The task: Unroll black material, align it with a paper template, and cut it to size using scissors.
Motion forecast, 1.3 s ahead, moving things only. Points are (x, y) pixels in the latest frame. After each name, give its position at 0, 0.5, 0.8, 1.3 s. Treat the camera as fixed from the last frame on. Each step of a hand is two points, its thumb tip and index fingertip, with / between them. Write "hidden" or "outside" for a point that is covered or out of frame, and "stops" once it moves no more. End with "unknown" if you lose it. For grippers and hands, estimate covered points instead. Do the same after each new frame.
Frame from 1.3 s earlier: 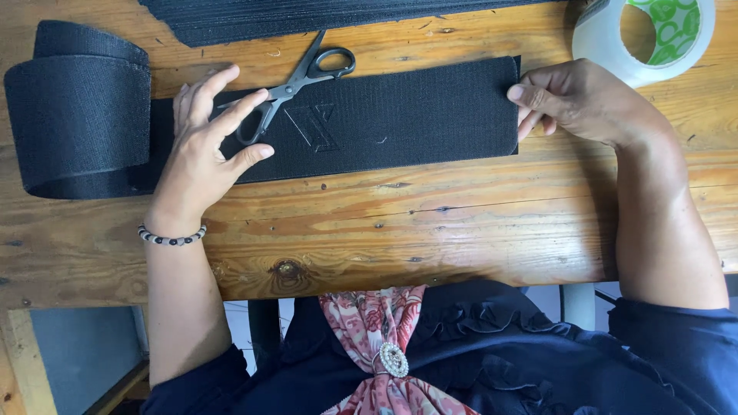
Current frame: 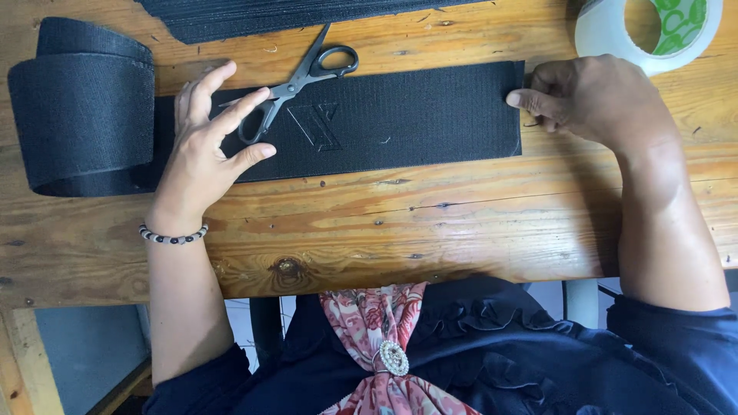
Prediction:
roll of black material with unrolled strip: (279, 129) (280, 129) (290, 131) (387, 137)
black-handled scissors: (291, 88) (291, 88) (301, 90) (403, 99)
left hand: (273, 145)/(265, 94) (274, 146)/(265, 93) (284, 149)/(276, 96) (379, 157)/(376, 104)
right hand: (511, 98)/(550, 123) (512, 100)/(547, 106) (523, 104)/(556, 105) (617, 119)/(643, 141)

